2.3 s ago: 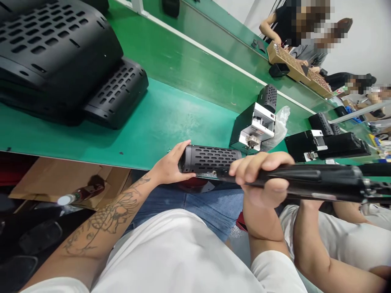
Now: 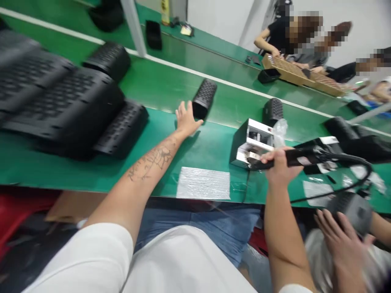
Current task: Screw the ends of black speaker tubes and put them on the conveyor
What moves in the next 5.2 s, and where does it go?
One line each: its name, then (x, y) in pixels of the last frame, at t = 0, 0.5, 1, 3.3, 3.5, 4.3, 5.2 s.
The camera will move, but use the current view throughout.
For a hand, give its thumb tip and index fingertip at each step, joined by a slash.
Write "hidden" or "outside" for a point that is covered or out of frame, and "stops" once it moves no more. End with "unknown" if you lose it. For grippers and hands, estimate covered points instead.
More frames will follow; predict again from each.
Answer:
black electric screwdriver: (290, 159) (287, 173) (325, 205) hidden hidden (224, 209) (271, 217)
black speaker tube: (92, 112) (91, 102) (136, 125) (188, 89) (185, 89) (169, 94) (169, 94)
black speaker tube: (122, 129) (122, 129) (122, 129) (122, 129) (122, 129) (129, 125) (198, 179)
left hand: (201, 123)/(187, 102) (118, 130)/(64, 90) (130, 159)/(140, 141) (194, 101)/(178, 92) (183, 95)/(176, 95) (137, 148)/(124, 123) (182, 191)/(202, 179)
right hand: (278, 150)/(278, 153) (267, 165)/(265, 171) (319, 200)/(310, 189) unknown

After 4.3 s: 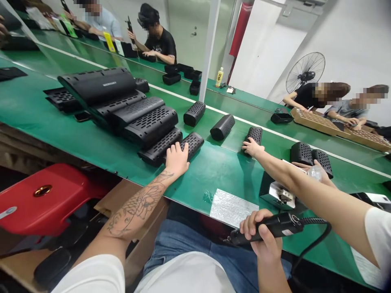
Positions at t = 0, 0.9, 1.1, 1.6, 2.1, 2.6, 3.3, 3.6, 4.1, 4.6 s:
black electric screwdriver: (269, 228) (317, 240) (309, 233) (303, 229) (317, 231) (329, 196) (310, 235) (288, 224) (283, 224) (337, 197)
black speaker tube: (189, 147) (234, 202) (235, 203) (236, 203) (235, 202) (242, 208) (237, 207) stops
left hand: (189, 164)/(188, 146) (217, 209)/(238, 202) (217, 209)/(238, 203) (216, 209)/(237, 203) (217, 207)/(236, 200) (224, 215)/(240, 200) (219, 218)/(223, 188) (220, 219)/(224, 187) (220, 219)/(223, 187) (220, 218)/(223, 190)
right hand: (260, 228)/(257, 224) (295, 225)/(295, 226) (287, 220)/(290, 222) (277, 221)/(284, 223) (300, 228)/(300, 226) (315, 182)/(315, 188) (283, 233)/(283, 228) (258, 220)/(265, 221) (251, 226)/(259, 224) (324, 181)/(322, 187)

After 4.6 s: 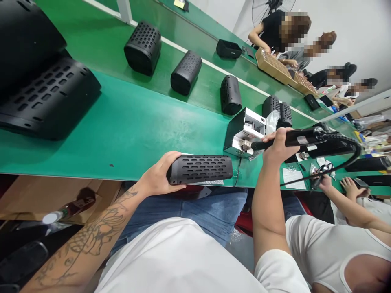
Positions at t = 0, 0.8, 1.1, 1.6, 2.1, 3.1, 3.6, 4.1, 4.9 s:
black electric screwdriver: (290, 139) (296, 152) (296, 152) (288, 140) (298, 159) (255, 231) (209, 189) (205, 186) (283, 137)
black speaker tube: (200, 168) (201, 168) (201, 168) (201, 168) (201, 168) (200, 169) (194, 170) (192, 169) (201, 177)
left hand: (183, 183)/(182, 154) (181, 187)/(177, 151) (160, 173)/(161, 163) (165, 175)/(164, 166) (182, 183)/(179, 153) (185, 192)/(193, 189) (182, 185)/(183, 158) (183, 185)/(184, 159) (190, 197)/(217, 194)
right hand: (284, 125)/(279, 132) (299, 139)/(289, 147) (295, 138)/(287, 145) (285, 127)/(280, 133) (293, 148)/(283, 151) (260, 273)/(242, 218) (179, 204)/(193, 186) (166, 208)/(181, 191) (281, 124)/(274, 132)

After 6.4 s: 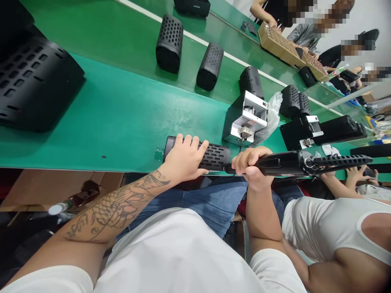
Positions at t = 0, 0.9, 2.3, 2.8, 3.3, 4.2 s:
black electric screwdriver: (272, 164) (285, 123) (243, 164) (296, 120) (294, 130) (285, 173)
left hand: (205, 169)/(204, 142) (184, 166)/(184, 137) (182, 172)/(175, 137) (180, 172)/(174, 137) (181, 171)/(175, 138) (184, 173)/(176, 137)
right hand: (244, 170)/(251, 168) (277, 111)/(274, 119) (212, 184)/(222, 163) (290, 101)/(284, 113) unknown

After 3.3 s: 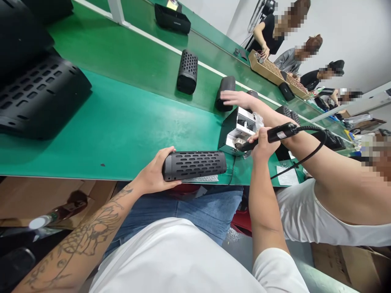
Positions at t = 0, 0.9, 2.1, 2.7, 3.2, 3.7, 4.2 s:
black electric screwdriver: (279, 143) (270, 178) (208, 207) (241, 174) (228, 176) (236, 177) (277, 166)
black speaker tube: (194, 164) (194, 165) (192, 168) (150, 65) (161, 69) (169, 72) (169, 72)
black speaker tube: (187, 72) (187, 72) (187, 72) (187, 72) (187, 72) (206, 66) (189, 105)
left hand: (179, 180)/(174, 148) (182, 182)/(176, 147) (182, 186)/(176, 154) (151, 91)/(121, 79) unknown

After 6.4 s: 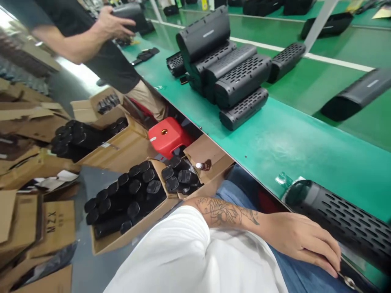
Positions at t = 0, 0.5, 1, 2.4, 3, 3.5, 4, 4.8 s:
black speaker tube: (342, 221) (342, 221) (342, 221) (332, 210) (331, 207) (332, 208) (330, 208) (333, 208)
left hand: (331, 272)/(324, 278) (313, 255)/(305, 258) (286, 204)/(299, 166) (284, 197)/(308, 173) (284, 196)/(305, 171) (287, 199)/(307, 173) (286, 200)/(306, 172) (288, 200)/(310, 176)

